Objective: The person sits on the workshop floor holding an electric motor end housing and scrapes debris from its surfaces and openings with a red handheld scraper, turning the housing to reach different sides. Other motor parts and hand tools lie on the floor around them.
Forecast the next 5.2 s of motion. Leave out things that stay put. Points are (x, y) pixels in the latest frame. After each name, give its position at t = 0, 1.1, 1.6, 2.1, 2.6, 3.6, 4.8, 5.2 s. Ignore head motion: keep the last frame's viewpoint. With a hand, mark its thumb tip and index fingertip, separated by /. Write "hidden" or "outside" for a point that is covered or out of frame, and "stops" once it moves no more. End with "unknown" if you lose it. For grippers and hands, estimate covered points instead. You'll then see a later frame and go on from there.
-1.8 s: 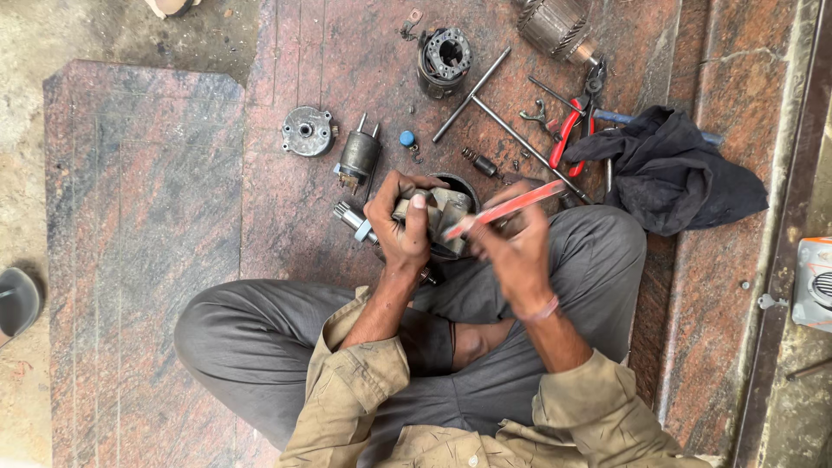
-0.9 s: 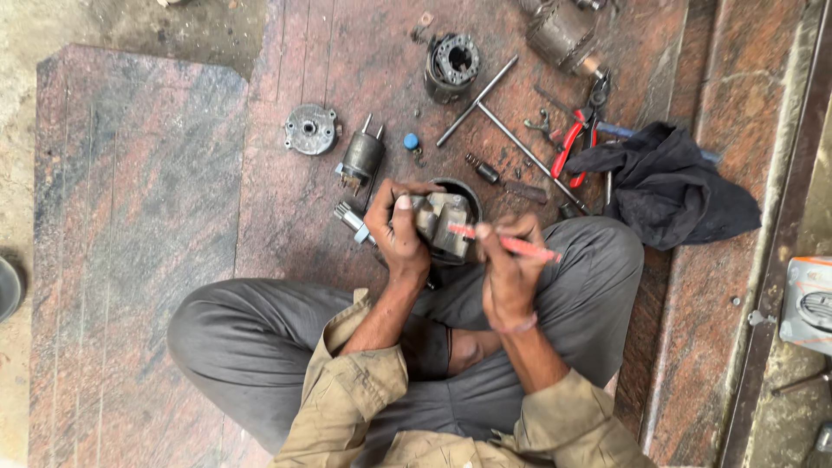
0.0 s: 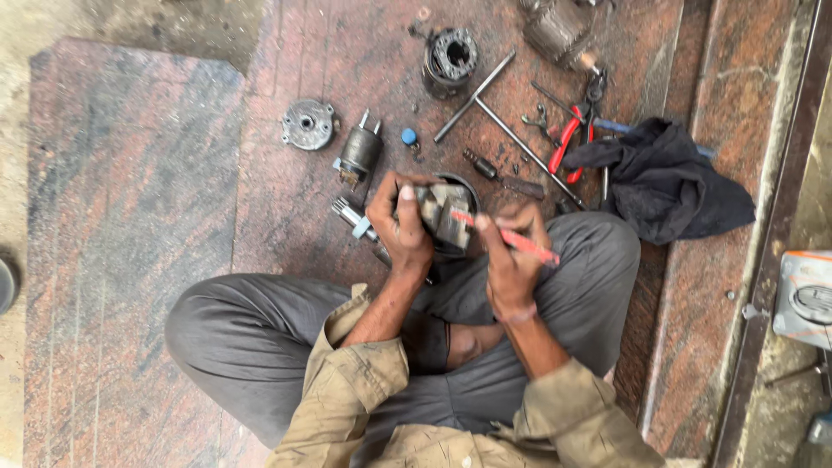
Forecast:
red flat scraper blade: (506, 237) (505, 240) (502, 254) (510, 234) (504, 250) (511, 241) (502, 289) (507, 287)
left hand: (408, 187)/(419, 198) (412, 183)/(424, 189) (415, 183)/(424, 191) (419, 182)/(426, 191) (417, 181)/(425, 191) (419, 182)/(427, 191) (418, 217)/(417, 208) (423, 216)/(422, 210)
right hand: (484, 224)/(507, 236) (478, 224)/(500, 235) (476, 230)/(501, 240) (484, 218)/(505, 230) (479, 227)/(501, 239) (489, 228)/(507, 240) (472, 267)/(474, 251) (480, 261)/(476, 249)

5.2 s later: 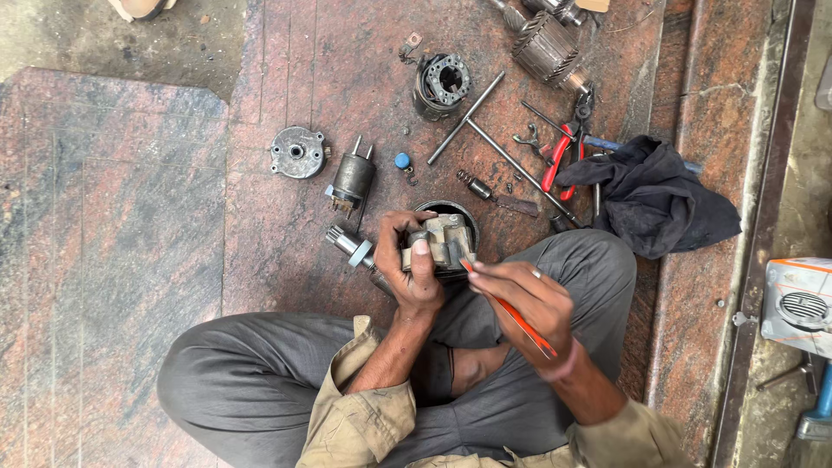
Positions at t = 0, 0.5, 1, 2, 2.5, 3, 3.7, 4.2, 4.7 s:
red flat scraper blade: (508, 308) (501, 300) (488, 281) (497, 291) (502, 304) (506, 286) (510, 294) (514, 296) (523, 293)
left hand: (422, 241)/(418, 232) (419, 232)/(417, 223) (413, 226)/(413, 218) (417, 227)/(417, 215) (423, 225)/(422, 218) stops
right hand: (479, 282)/(476, 271) (474, 277)/(469, 267) (467, 270)/(464, 261) (474, 264)/(467, 254) (483, 269)/(471, 260) (476, 262)/(471, 253) (486, 261)/(471, 254) (489, 265)/(473, 257) (492, 268)/(478, 261)

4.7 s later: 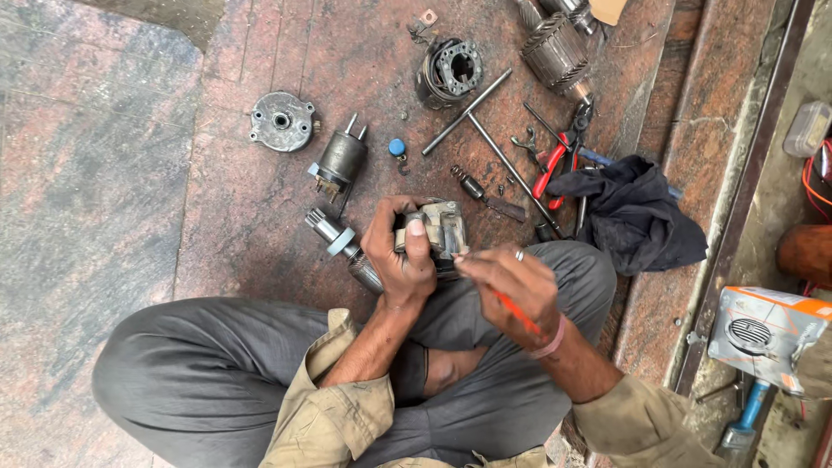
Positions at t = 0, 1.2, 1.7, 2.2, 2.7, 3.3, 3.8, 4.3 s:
grey metal motor end housing: (435, 230) (428, 240) stops
red flat scraper blade: (504, 299) (486, 313) (484, 313) (481, 304) (481, 303) (482, 297) (488, 307) (487, 300)
left hand: (417, 218)/(415, 210) (410, 239)/(408, 229) (408, 241)/(406, 230) (408, 242)/(406, 232) (410, 242)/(408, 232) (416, 242)/(411, 230) (412, 246)/(411, 234) (409, 247)/(408, 236)
right hand: (475, 270)/(463, 262) (468, 294)/(451, 269) (464, 297)/(449, 266) (462, 285)/(446, 252) (466, 272)/(454, 251) (463, 265)/(455, 247) (469, 270)/(459, 258) (470, 275)/(457, 262)

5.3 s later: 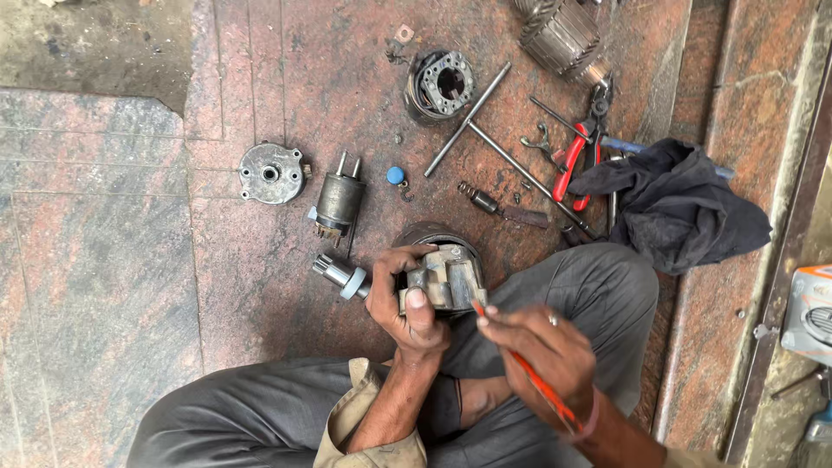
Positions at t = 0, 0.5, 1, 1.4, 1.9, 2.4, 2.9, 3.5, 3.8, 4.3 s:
red flat scraper blade: (525, 367) (519, 324) (518, 340) (510, 313) (494, 332) (503, 327) (504, 318) (500, 301) (499, 293) (511, 306)
left hand: (414, 289)/(417, 267) (415, 284)/(415, 260) (409, 286)/(411, 267) (403, 288)/(406, 268) (393, 297)/(399, 275) (409, 290)/(412, 273) (416, 292)/(412, 269) stops
right hand: (491, 319)/(485, 314) (491, 303)/(485, 291) (519, 362)/(509, 298) (499, 317)/(490, 282) (473, 307)/(478, 288) (484, 309)/(485, 287) (485, 307)/(484, 286) (480, 298)/(474, 278) (476, 292)/(476, 274) (476, 309)/(466, 288)

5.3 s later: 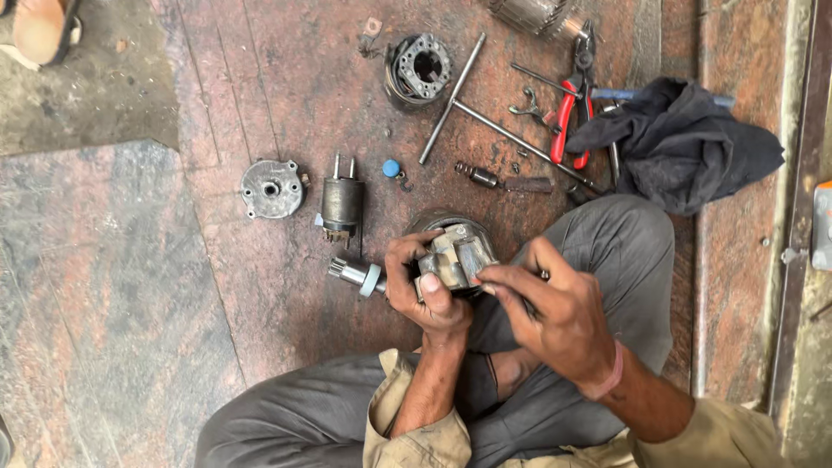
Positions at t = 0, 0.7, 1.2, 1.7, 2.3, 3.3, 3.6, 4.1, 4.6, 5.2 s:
grey metal motor end housing: (455, 259) (452, 259) (446, 257) (449, 280) (416, 271) (490, 307) (501, 277) (442, 219) (438, 219) (445, 214)
red flat scraper blade: (533, 277) hidden hidden (538, 262) (492, 276) (589, 334) (593, 284) hidden hidden (471, 169)
left hand: (428, 272)/(426, 252) (424, 272)/(425, 255) (417, 271)/(419, 253) (408, 301)/(411, 271) (322, 259)/(359, 241) (401, 270)/(422, 241) (430, 270)/(443, 234) (467, 266)/(441, 254) (457, 247)/(384, 152) (475, 245)/(447, 176)
right hand: (492, 279)/(479, 261) (485, 270)/(475, 256) (475, 262)/(467, 249) (541, 266)/(531, 242) (479, 270)/(459, 255) (546, 355)/(568, 309) (561, 293)/(556, 261) (422, 147)/(433, 167) (411, 161)/(419, 173) (487, 164)/(461, 159)

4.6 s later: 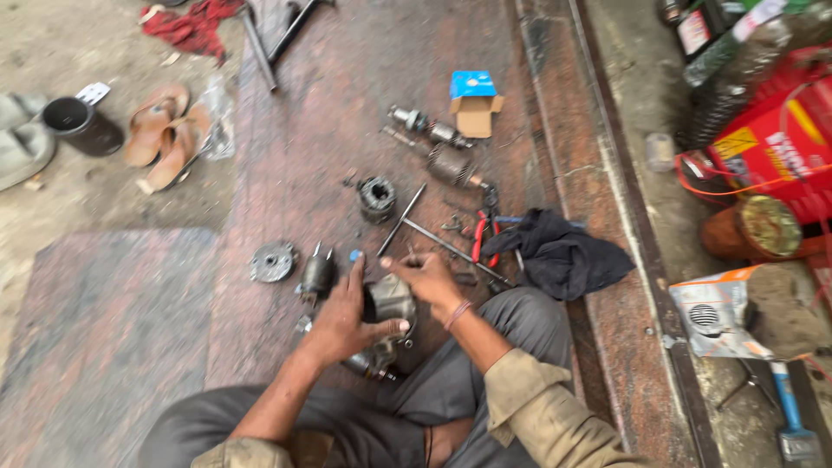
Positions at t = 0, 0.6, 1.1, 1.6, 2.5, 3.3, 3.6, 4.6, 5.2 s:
red flat scraper blade: hidden (412, 262) (432, 278) (424, 277) (428, 278) hidden hidden (443, 283) hidden
left hand: (407, 330)/(356, 253) (420, 327)/(401, 273) (424, 332)/(407, 279) stops
right hand: (369, 251)/(377, 266) (420, 256)/(408, 258) (429, 276)/(423, 265) (428, 282)/(418, 270) (423, 281)/(418, 274) (427, 286)/(424, 281) stops

